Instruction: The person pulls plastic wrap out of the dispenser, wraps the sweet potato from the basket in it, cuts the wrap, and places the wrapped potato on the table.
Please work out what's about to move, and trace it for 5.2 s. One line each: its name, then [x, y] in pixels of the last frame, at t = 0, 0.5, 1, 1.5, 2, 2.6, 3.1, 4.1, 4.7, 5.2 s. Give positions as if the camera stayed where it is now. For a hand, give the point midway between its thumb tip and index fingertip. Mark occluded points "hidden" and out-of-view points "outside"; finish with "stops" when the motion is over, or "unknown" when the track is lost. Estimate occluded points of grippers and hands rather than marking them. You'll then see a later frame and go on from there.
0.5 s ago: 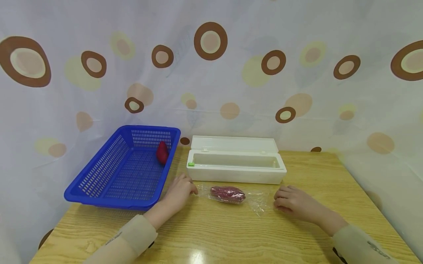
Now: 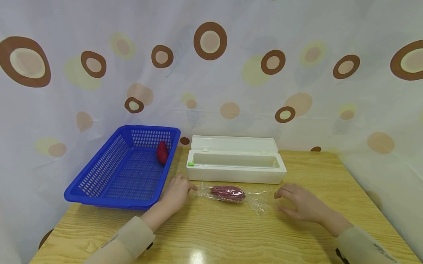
clear plastic wrap sheet: [234, 195] [232, 195] [232, 195] [229, 193] [228, 195] [225, 196] [224, 195] [226, 195] [228, 197] [230, 197]
left hand: [202, 187] [218, 184] [228, 185] [231, 190] [230, 192] [218, 194] [214, 191] [225, 189] [223, 189] [231, 191]
right hand: [279, 200] [265, 191] [249, 190] [240, 192] stops

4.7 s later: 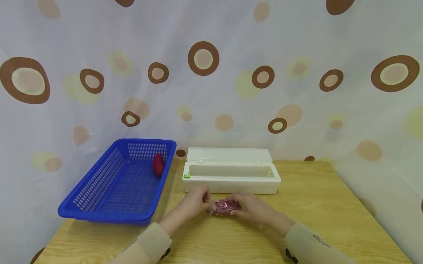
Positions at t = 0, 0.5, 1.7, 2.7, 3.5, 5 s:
clear plastic wrap sheet: [223, 207] [226, 207] [229, 207] [234, 206] [234, 204] [224, 202]
left hand: [219, 200] [227, 201] [227, 205] [224, 204] [225, 202] [225, 200]
right hand: [234, 203] [234, 203] [245, 203] [264, 207] [262, 197] [235, 194]

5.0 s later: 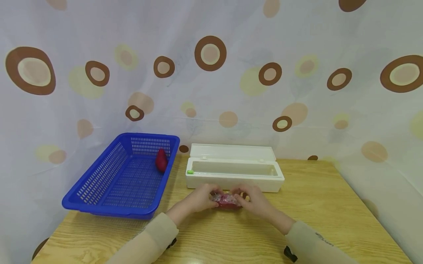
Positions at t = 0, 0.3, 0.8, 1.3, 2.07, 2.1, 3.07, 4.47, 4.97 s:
purple sweet potato: [227, 201] [226, 201] [227, 201] [226, 202] [227, 201] [227, 201] [227, 202] [248, 189] [273, 183]
clear plastic wrap sheet: [227, 199] [226, 200] [227, 200] [226, 200] [227, 200] [227, 200] [227, 201] [249, 188] [274, 182]
left hand: [228, 197] [228, 198] [228, 198] [227, 197] [226, 197] [226, 197] [225, 199] [225, 184] [213, 175]

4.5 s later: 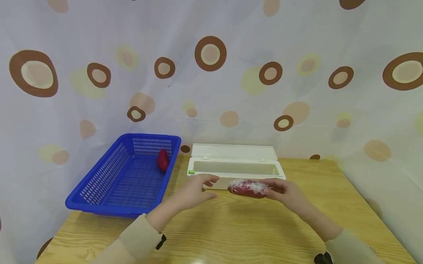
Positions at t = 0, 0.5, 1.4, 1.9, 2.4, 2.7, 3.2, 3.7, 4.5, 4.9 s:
purple sweet potato: [249, 189] [274, 184] [301, 182] [304, 192] [301, 193] [301, 193] [293, 198] stops
clear plastic wrap sheet: [251, 188] [275, 182] [303, 181] [305, 190] [302, 192] [302, 192] [293, 199] stops
left hand: [226, 184] [214, 175] [215, 167] [214, 168] [214, 170] [214, 169] [215, 168] stops
right hand: [267, 185] [293, 181] [321, 184] [319, 192] [319, 189] [320, 188] [309, 173] [276, 169] [264, 173] [265, 173]

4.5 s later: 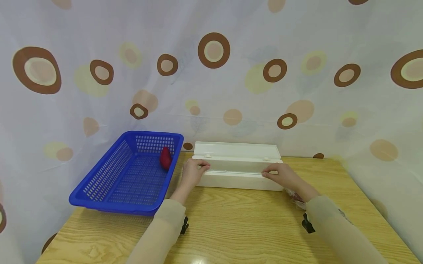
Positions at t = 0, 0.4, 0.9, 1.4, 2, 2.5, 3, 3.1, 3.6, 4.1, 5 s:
clear plastic wrap sheet: [236, 172] [236, 171] [236, 169] [237, 169] [237, 166] [238, 163] [238, 160] [238, 160] [239, 157] [238, 156] [239, 152]
left hand: [217, 164] [217, 164] [217, 162] [218, 164] [217, 159] [217, 154] [218, 146] [218, 145] [219, 140] [218, 136] [217, 130]
right hand: [267, 172] [268, 172] [268, 169] [268, 166] [270, 162] [271, 157] [272, 151] [273, 151] [274, 146] [274, 143] [276, 136]

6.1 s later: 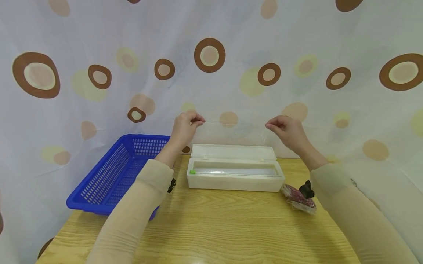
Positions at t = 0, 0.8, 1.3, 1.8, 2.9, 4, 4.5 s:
clear plastic wrap sheet: [235, 147] [235, 144] [236, 144] [237, 144] [240, 151] [241, 179] [240, 196]
left hand: [211, 122] [212, 117] [212, 116] [214, 115] [214, 127] [210, 185] [208, 213]
right hand: [271, 126] [273, 122] [274, 122] [277, 120] [285, 133] [292, 185] [290, 211]

